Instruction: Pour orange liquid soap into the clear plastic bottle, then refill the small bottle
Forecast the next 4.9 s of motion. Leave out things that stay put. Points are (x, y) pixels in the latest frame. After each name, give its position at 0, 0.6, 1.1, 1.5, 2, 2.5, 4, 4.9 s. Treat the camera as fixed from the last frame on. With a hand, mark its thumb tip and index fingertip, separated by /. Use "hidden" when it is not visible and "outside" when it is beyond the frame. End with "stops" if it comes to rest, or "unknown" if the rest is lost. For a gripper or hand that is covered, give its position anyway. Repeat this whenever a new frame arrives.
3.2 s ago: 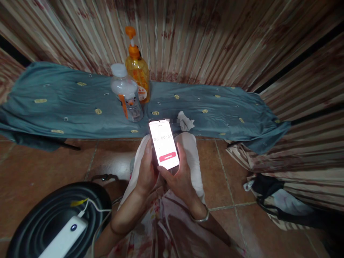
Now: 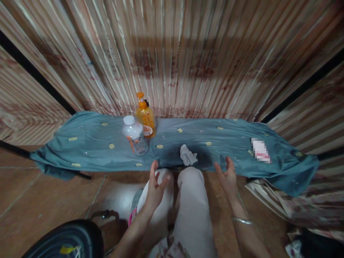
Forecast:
orange soap bottle: (147, 122) (147, 122) (147, 122) (145, 119) (155, 122) (165, 159) (160, 177) (160, 171)
orange pump dispenser top: (142, 102) (142, 102) (142, 102) (142, 102) (156, 101) (169, 134) (160, 148) (160, 145)
left hand: (167, 175)/(155, 162) (145, 157)/(118, 144) (146, 150)/(119, 132) (159, 161)/(151, 143) (160, 162)/(152, 145) (165, 169)/(151, 143) (163, 178)/(162, 163) (163, 173)/(161, 157)

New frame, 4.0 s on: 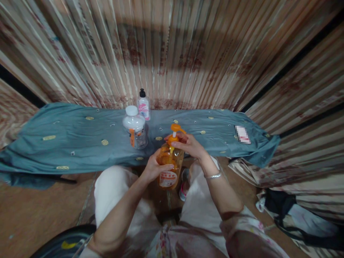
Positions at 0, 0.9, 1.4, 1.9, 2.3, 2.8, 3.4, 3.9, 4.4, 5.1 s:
orange soap bottle: (170, 166) (167, 161) (168, 160) (167, 160) (166, 160) (166, 160) (166, 160) (164, 159) (163, 150) (163, 147)
orange pump dispenser top: (174, 135) (172, 133) (174, 134) (173, 133) (172, 133) (173, 133) (201, 104) (216, 79) (171, 118) (173, 120)
left hand: (174, 166)/(168, 152) (172, 161)/(166, 148) (173, 162)/(166, 149) (172, 162)/(165, 148) (172, 162)/(165, 148) (171, 162)/(164, 148) (171, 164)/(165, 149) (168, 160)/(162, 147) (167, 151)/(159, 141) (166, 150)/(158, 139)
right hand: (170, 145)/(166, 140) (171, 142)/(171, 135) (171, 142)/(169, 135) (168, 142)/(170, 134) (169, 141)/(168, 134) (168, 142)/(170, 134) (196, 110)/(195, 108) (207, 88)/(211, 80) (170, 118)/(170, 117) (172, 124)/(170, 119)

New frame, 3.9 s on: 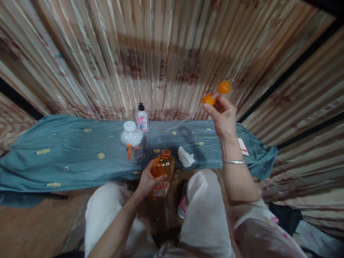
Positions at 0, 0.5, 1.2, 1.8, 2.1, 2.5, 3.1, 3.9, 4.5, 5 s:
orange soap bottle: (162, 174) (161, 165) (161, 163) (176, 143) (169, 133) stops
orange pump dispenser top: (212, 98) (170, 130) (172, 132) hidden hidden hidden hidden (170, 119) hidden hidden
left hand: (167, 175)/(160, 161) (165, 167)/(158, 155) (165, 165)/(156, 152) (168, 163)/(153, 145) (150, 161)/(134, 148) (144, 143)/(111, 133) (143, 141)/(120, 131) stops
right hand: (204, 106)/(207, 99) (169, 130)/(168, 129) (171, 137)/(169, 131) (174, 152)/(177, 137) (166, 141)/(173, 130) (165, 145)/(176, 128) (121, 130)/(133, 124) (124, 129)/(128, 127) (131, 128)/(126, 128) (127, 129)/(128, 125)

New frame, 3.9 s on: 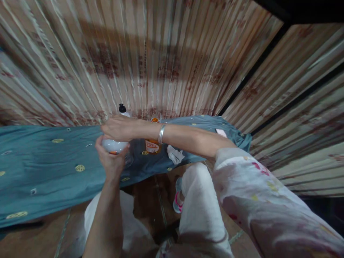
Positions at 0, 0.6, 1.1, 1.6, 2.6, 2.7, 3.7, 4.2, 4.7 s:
white bottle cap: hidden (107, 132) (107, 132) (121, 135) (141, 163) stops
crumpled white tissue: (175, 154) (175, 154) (175, 154) (175, 154) (175, 154) (175, 154) (172, 139) (170, 147) (166, 149)
left hand: (129, 144)/(104, 136) (129, 145)/(104, 136) (129, 145)/(103, 137) (129, 146)/(104, 137) (130, 148)/(96, 140) (130, 149)/(96, 141) (131, 149)/(99, 141) (131, 149)/(104, 140) (128, 149)/(106, 141)
right hand: (103, 136)/(108, 133) (112, 134)/(106, 134) (107, 135)/(108, 131) (122, 144)/(117, 133) (142, 168)/(143, 158) (143, 168)/(144, 158) (177, 140)/(176, 139) (166, 155)/(164, 149) (166, 155)/(168, 145)

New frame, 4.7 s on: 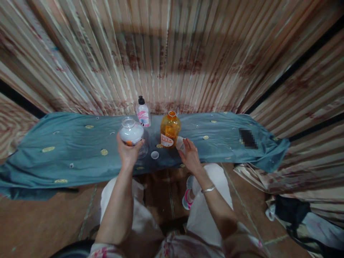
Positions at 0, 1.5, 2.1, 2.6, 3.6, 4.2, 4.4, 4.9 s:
orange soap bottle: (170, 130) (170, 130) (171, 126) (172, 124) (181, 131) (188, 132) (189, 131) (191, 131)
large clear plastic bottle: (133, 137) (166, 174) (212, 156) (217, 153) (222, 140) (215, 139) (217, 137) (221, 136)
crumpled white tissue: (181, 144) (190, 147) stops
left hand: (144, 140)/(125, 131) (180, 192)/(161, 160) unknown
right hand: (180, 150)/(183, 140) (162, 200)/(174, 164) (200, 170)/(209, 159) (205, 163)/(215, 156) (208, 153)/(219, 146) (211, 154)/(221, 140) (214, 153)/(224, 137) (221, 150)/(230, 133)

